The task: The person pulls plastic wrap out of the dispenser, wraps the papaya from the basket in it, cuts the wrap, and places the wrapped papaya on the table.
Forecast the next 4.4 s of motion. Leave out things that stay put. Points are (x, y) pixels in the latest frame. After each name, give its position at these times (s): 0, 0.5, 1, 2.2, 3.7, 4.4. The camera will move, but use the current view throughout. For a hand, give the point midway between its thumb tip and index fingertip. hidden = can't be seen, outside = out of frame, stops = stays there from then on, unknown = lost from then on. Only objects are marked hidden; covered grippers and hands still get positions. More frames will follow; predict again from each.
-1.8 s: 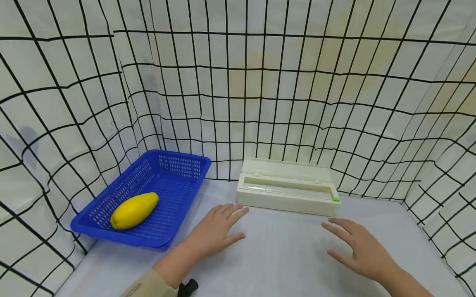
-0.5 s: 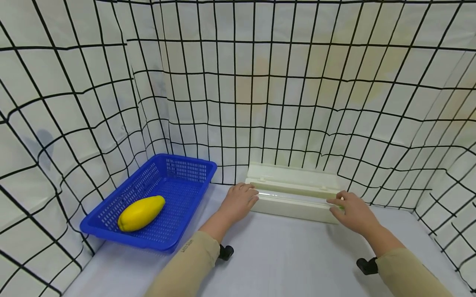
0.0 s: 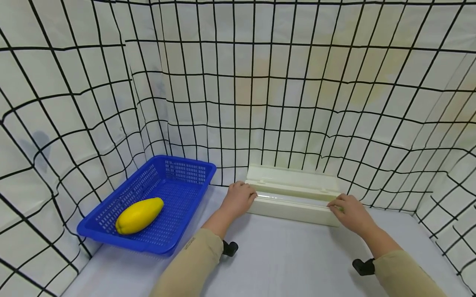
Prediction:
clear plastic wrap sheet: (293, 200) (294, 201) (293, 200) (294, 196) (298, 188) (299, 184)
left hand: (247, 194) (249, 194) (249, 193) (247, 186) (248, 174) (249, 166)
right hand: (319, 207) (320, 205) (320, 205) (326, 194) (334, 182) (339, 175)

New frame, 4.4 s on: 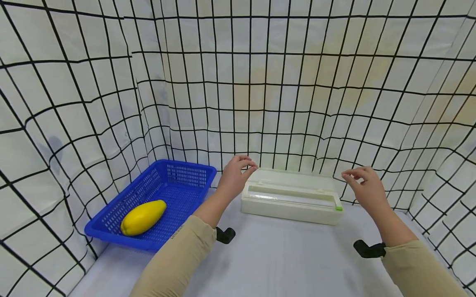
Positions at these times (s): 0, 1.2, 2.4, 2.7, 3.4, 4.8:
clear plastic wrap sheet: (296, 183) (298, 173) (300, 193) (301, 214) (293, 251) (292, 251)
left hand: (248, 167) (247, 155) (242, 188) (243, 218) (238, 273) (237, 276)
right hand: (333, 174) (342, 162) (353, 192) (355, 227) (331, 292) (332, 294)

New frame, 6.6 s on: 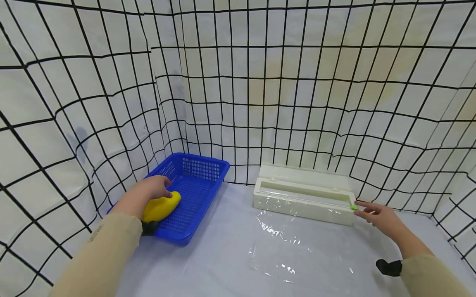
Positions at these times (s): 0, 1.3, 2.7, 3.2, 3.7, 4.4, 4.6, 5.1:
yellow papaya: (158, 207) (165, 202) (255, 196) (292, 219) (305, 230) stops
left hand: (163, 191) (162, 198) (248, 194) (285, 217) (298, 227) (296, 226) (297, 225) (292, 222)

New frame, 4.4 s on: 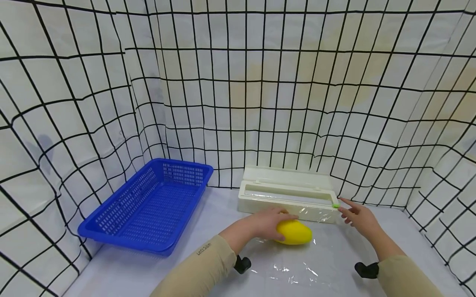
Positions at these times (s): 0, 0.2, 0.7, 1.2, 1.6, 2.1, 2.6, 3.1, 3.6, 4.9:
clear plastic wrap sheet: (288, 248) (288, 248) (288, 248) (288, 248) (288, 248) (287, 250) (287, 249) (287, 236) (289, 227) (289, 225)
left hand: (281, 227) (282, 227) (278, 224) (253, 239) (230, 261) (227, 264) (229, 260) (231, 246) (237, 230) (241, 216)
right hand: (328, 203) (330, 204) (326, 208) (314, 243) (318, 277) (321, 287) (319, 283) (323, 262) (324, 240) (318, 224)

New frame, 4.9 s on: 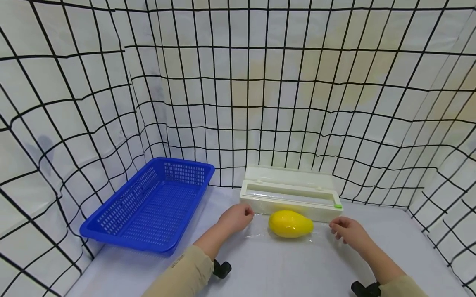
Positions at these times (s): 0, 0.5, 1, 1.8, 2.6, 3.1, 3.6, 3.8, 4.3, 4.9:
yellow papaya: (291, 224) (291, 225) (291, 224) (291, 223) (291, 222) (294, 226) (293, 221) (293, 220) (291, 215) (291, 210)
clear plastic wrap sheet: (291, 224) (291, 225) (292, 224) (291, 222) (290, 221) (291, 220) (291, 216) (291, 216) (290, 211) (291, 208)
left hand: (243, 216) (265, 224) (271, 224) (270, 223) (271, 225) (274, 224) (273, 219) (272, 218) (272, 213) (270, 206)
right hand: (320, 224) (319, 225) (325, 221) (287, 227) (286, 225) (289, 225) (291, 218) (294, 213) (283, 217) (283, 210)

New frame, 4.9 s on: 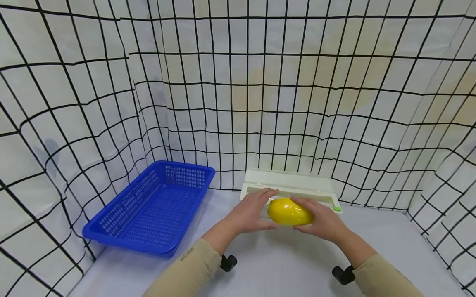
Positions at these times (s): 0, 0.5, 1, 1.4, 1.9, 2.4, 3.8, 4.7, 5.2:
yellow papaya: (290, 212) (291, 210) (292, 204) (292, 193) (294, 181) (295, 171) (292, 212) stops
clear plastic wrap sheet: (290, 210) (291, 209) (292, 204) (292, 194) (293, 184) (294, 177) (289, 211) stops
left hand: (270, 208) (274, 209) (275, 202) (274, 192) (276, 176) (278, 169) (274, 205) stops
right hand: (283, 212) (283, 207) (287, 203) (289, 192) (292, 177) (293, 169) (294, 206) (283, 213) (283, 211)

